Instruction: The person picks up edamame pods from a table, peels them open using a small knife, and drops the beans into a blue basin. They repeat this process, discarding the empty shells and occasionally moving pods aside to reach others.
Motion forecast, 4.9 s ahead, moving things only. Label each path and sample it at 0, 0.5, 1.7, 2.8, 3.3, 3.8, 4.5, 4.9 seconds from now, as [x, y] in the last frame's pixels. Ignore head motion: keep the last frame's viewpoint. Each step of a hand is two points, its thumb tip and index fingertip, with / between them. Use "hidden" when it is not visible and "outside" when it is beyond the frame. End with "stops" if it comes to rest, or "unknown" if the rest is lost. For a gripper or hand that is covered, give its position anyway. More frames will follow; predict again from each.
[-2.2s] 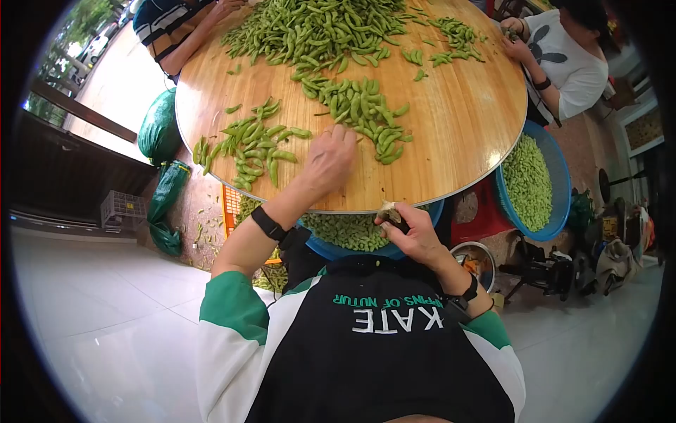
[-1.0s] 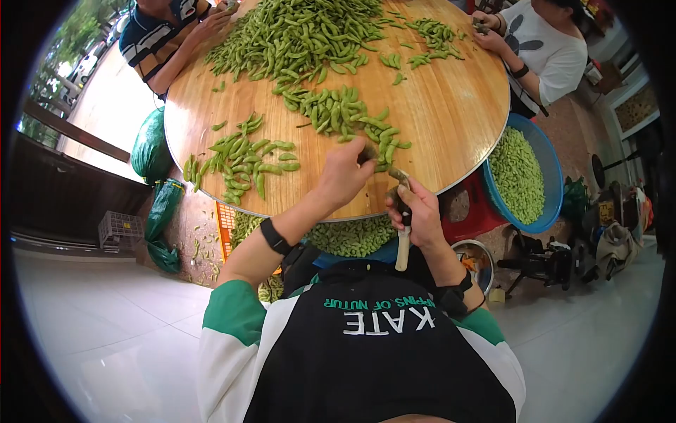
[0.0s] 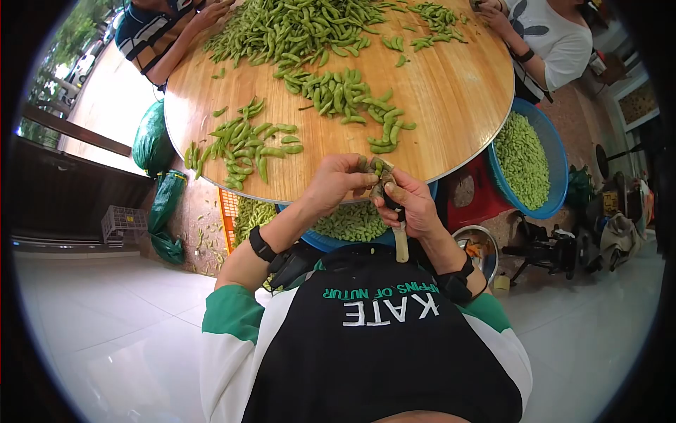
small knife with black and cream handle: [399, 215] [398, 212] [392, 216] [388, 215] [388, 218] [396, 217] [400, 218] [396, 198]
green edamame pod: [378, 167] [377, 165] [369, 172] [371, 170] [369, 172] [375, 172] [376, 178] [375, 183]
left hand: [373, 177]/[374, 177] [371, 174]/[373, 173] [362, 176]/[363, 175] [365, 171]/[367, 170] [364, 173]/[365, 173] [367, 177]/[366, 168] [368, 177]/[370, 179] [369, 190]/[368, 189]
right hand: [392, 184]/[376, 175] [389, 183]/[372, 176] [380, 187]/[365, 179] [378, 187]/[367, 172] [378, 186]/[368, 175] [391, 179]/[379, 175] [392, 187]/[380, 181] [385, 188]/[391, 175]

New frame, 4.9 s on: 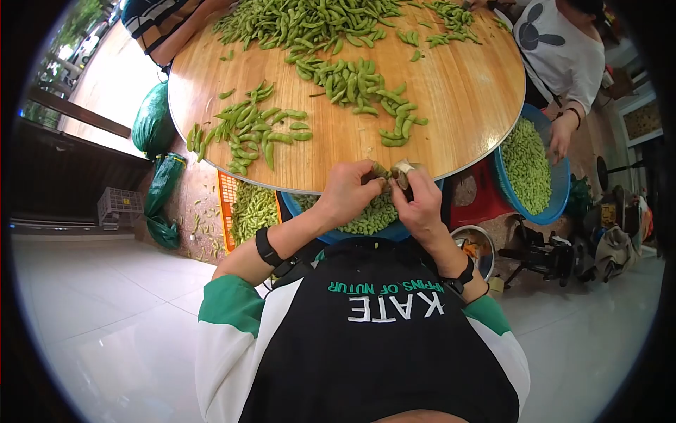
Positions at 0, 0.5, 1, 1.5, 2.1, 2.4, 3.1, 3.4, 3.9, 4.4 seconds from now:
small knife with black and cream handle: [407, 192] [409, 202] [412, 204] [406, 226] [405, 202] [405, 204] [393, 206] [391, 207] [398, 204] [399, 207]
green edamame pod: hidden hidden hidden hidden [393, 142] [389, 145] [373, 152] [362, 158] [369, 150] [377, 152]
left hand: [380, 183]/[378, 182] [373, 179]/[370, 169] [361, 181]/[361, 172] [358, 113]/[361, 105] [385, 144]/[387, 149] [380, 150]/[379, 155] [370, 140]/[368, 131] [360, 136]/[356, 128] [343, 150]/[350, 137] [367, 159]/[369, 159]
right hand: [397, 182]/[404, 169] [392, 195]/[396, 177] [390, 197]/[390, 191] [398, 193]/[385, 191] [401, 163]/[390, 157] [401, 162]/[389, 157] [380, 164]/[371, 156] [371, 168]/[362, 161] [391, 158]/[373, 144] [391, 167]/[375, 153]

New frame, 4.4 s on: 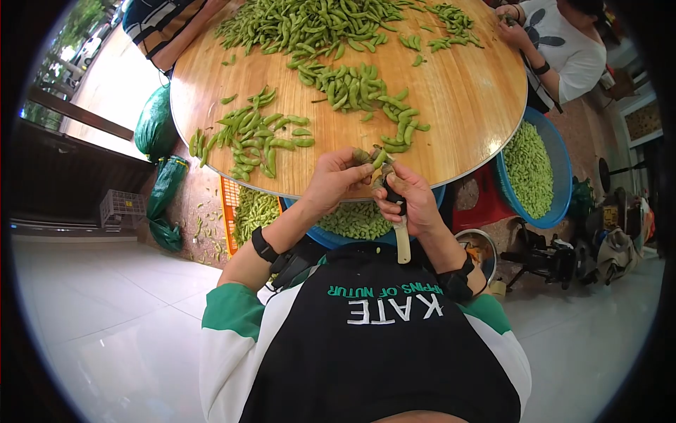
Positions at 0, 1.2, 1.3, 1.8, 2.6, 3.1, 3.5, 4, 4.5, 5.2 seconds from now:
small knife with black and cream handle: [400, 215] [407, 217] [406, 218] [402, 220] [414, 221] [422, 221] [430, 214] [434, 214] [431, 218] [409, 216]
green edamame pod: [379, 160] [386, 168] [388, 168] [385, 170] [385, 193] [377, 163] [351, 143] [321, 121] [296, 104] [296, 104]
left hand: [369, 167]/[371, 166] [374, 165]/[380, 166] [374, 165]/[381, 166] [370, 181]/[368, 172] [380, 190]/[385, 187] [368, 177]/[375, 171] [343, 145]/[349, 135] [312, 132]/[313, 120] [377, 142]/[378, 133] [381, 169]/[382, 168]
right hand: [393, 175]/[377, 160] [400, 178]/[389, 171] [398, 177]/[386, 171] [395, 180]/[383, 173] [395, 207]/[382, 180] [408, 194]/[398, 168] [421, 192]/[415, 170] [427, 190]/[421, 170] [428, 187]/[419, 170] [406, 179]/[390, 160]

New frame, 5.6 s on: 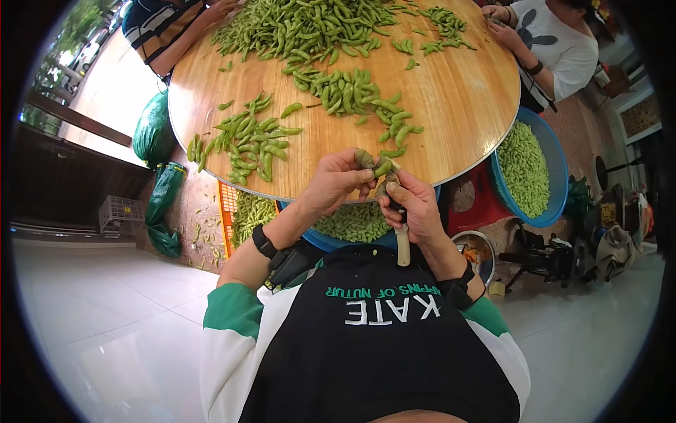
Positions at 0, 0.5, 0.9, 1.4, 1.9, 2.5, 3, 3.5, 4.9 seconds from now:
small knife with black and cream handle: [401, 219] [407, 221] [405, 220] [413, 218] [419, 211] [422, 216] [415, 197] [418, 207] [405, 222]
green edamame pod: [383, 168] [388, 169] [389, 164] [399, 179] [398, 171] [388, 178] [371, 169] [376, 178] [377, 175]
left hand: [371, 172]/[372, 171] [380, 174]/[384, 167] [379, 177]/[378, 180] [387, 183]/[384, 193] [397, 183]/[393, 181] [385, 186]/[379, 183] [363, 176]/[357, 171] [371, 183]/[366, 175] [373, 179]/[376, 178]
right hand: [393, 185]/[379, 174] [402, 180]/[389, 170] [401, 184]/[390, 170] [404, 183]/[401, 182] [405, 174]/[402, 173] [395, 180]/[394, 175] [393, 185]/[392, 177] [397, 174]/[397, 169] [390, 189]/[374, 172]

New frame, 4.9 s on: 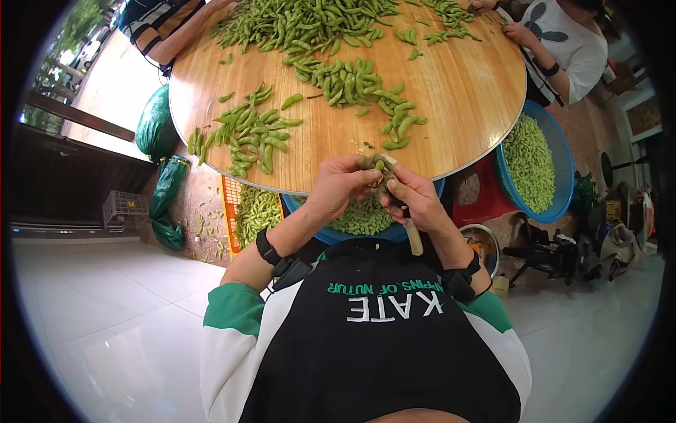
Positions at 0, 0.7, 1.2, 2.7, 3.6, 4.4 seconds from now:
small knife with black and cream handle: [407, 216] [406, 218] [402, 221] [411, 211] [441, 195] [439, 176]
green edamame pod: [379, 167] [380, 170] [381, 167] [366, 172] [326, 128] [312, 137]
left hand: [375, 171]/[378, 170] [368, 170]/[375, 170] [369, 170]/[371, 162] [360, 167]/[370, 171] [308, 152]/[318, 134] [347, 211]/[361, 205]
right hand: [392, 182]/[375, 164] [394, 181]/[376, 173] [393, 171]/[382, 171] [391, 216]/[392, 205] [444, 164]/[439, 151] [439, 138]/[435, 128]

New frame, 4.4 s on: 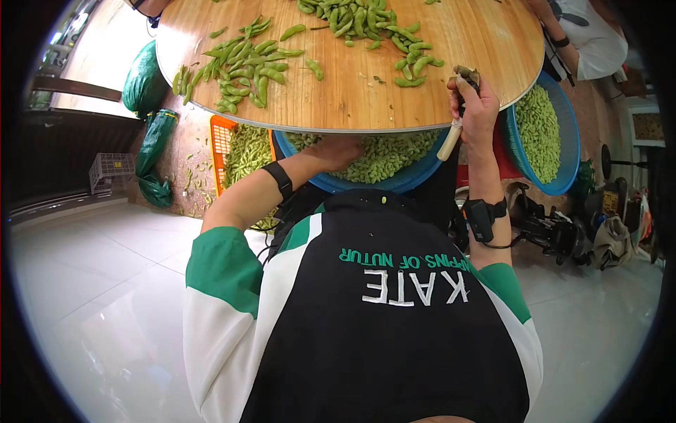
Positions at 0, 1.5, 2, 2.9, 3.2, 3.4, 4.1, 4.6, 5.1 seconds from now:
small knife with black and cream handle: [457, 122] [457, 122] [459, 126] [426, 144] [424, 145] [420, 147] [426, 160] [429, 168] [432, 168]
green edamame pod: [409, 81] [409, 81] [410, 77] [408, 83] [407, 86] [408, 86] [405, 98] [385, 91] [407, 113]
left hand: [347, 156]/[362, 151] [384, 88]/[386, 82] [401, 84]/[397, 72] [400, 86]/[402, 85] [399, 87]/[401, 86] [400, 87]/[403, 86] [405, 103]/[407, 88] [394, 99]/[394, 90] [401, 118]/[403, 116]
right hand: [461, 80]/[456, 70] [463, 81]/[462, 70] [461, 80]/[455, 74] [422, 101]/[405, 86] [417, 106]/[403, 93] [416, 105]/[403, 91] [425, 114]/[414, 114] [418, 134]/[410, 109] [422, 129]/[406, 108]

